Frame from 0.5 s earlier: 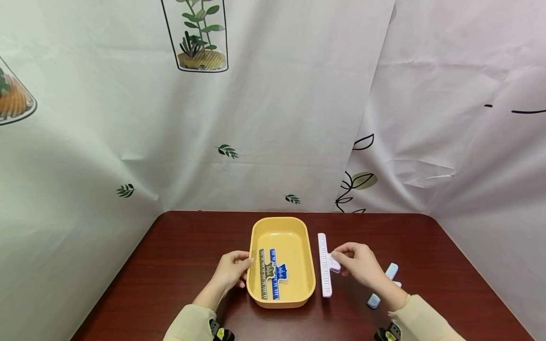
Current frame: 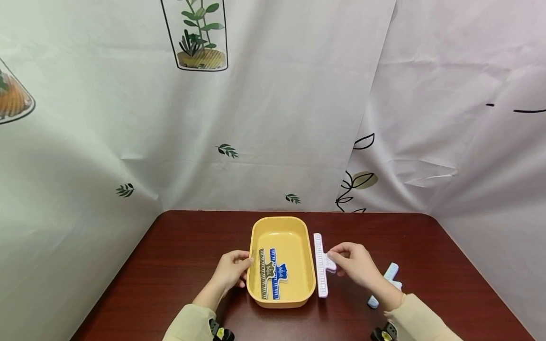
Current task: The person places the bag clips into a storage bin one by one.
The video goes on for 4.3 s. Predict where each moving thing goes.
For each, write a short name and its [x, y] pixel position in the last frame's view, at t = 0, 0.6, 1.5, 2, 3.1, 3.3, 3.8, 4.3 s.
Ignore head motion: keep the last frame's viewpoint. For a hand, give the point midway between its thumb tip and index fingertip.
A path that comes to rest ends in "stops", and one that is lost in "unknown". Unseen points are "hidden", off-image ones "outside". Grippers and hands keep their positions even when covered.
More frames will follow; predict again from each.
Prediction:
pale purple bag clip: [322, 264] [317, 264] [310, 264] [306, 264] [300, 262] stops
right hand: [326, 258] [321, 257] [314, 257] [310, 257] [304, 255] [303, 256] [301, 254] [298, 253]

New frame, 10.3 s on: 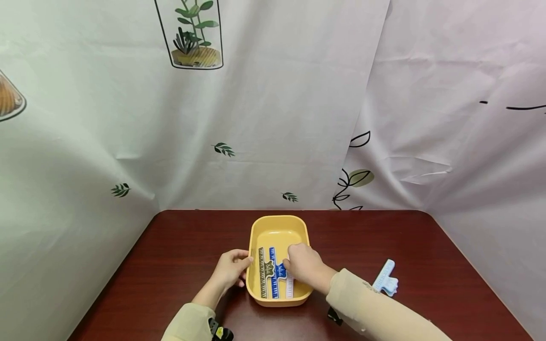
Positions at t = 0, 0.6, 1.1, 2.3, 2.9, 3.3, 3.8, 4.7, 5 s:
right hand: [284, 265] [285, 259] [291, 255] [309, 256] [316, 257] [323, 255] [331, 256] [346, 256] [354, 258]

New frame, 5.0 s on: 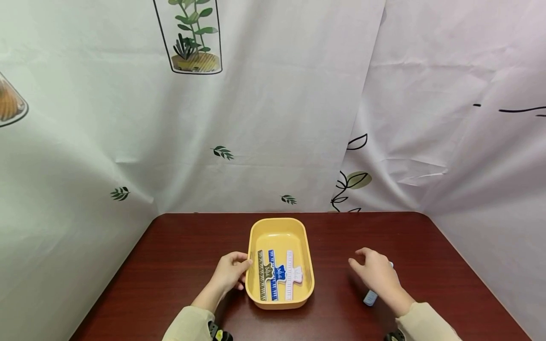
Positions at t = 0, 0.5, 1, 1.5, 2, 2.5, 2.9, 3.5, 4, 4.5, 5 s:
light blue bag clip: [380, 283] [380, 283] [380, 283] [380, 283] [379, 283] [386, 286] [385, 286] [375, 279] [368, 275] [359, 271] [351, 266]
right hand: [352, 260] [369, 265] [381, 270] [388, 285] [389, 287] [392, 280] [392, 282] [381, 274] [375, 271] [366, 267] [358, 263]

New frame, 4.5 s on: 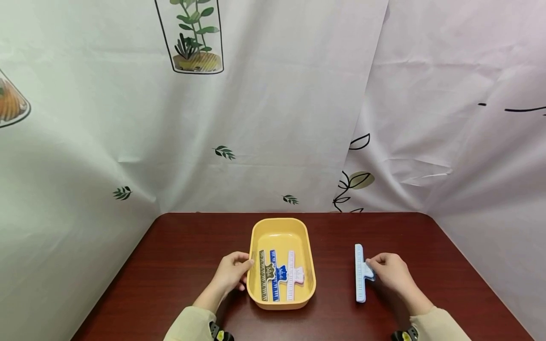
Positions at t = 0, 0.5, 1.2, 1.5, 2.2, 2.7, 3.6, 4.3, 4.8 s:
light blue bag clip: [361, 272] [353, 268] [344, 265] [341, 263] [331, 262] [325, 263] [313, 263] [305, 261] [301, 262]
right hand: [368, 268] [360, 264] [351, 261] [347, 260] [338, 258] [331, 257] [317, 256] [310, 256] [305, 256]

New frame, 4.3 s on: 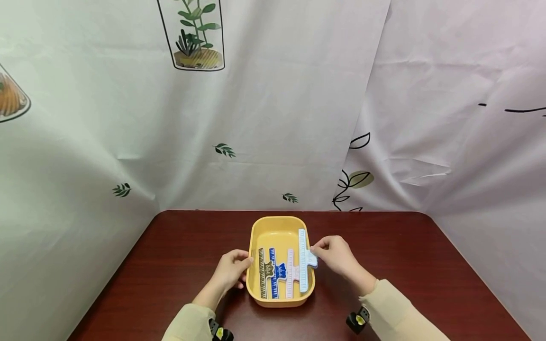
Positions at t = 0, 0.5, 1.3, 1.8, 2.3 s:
light blue bag clip: [305, 260] [300, 260] [292, 264] [288, 267] [287, 268]
right hand: [310, 254] [304, 255] [292, 259] [288, 260] [288, 260]

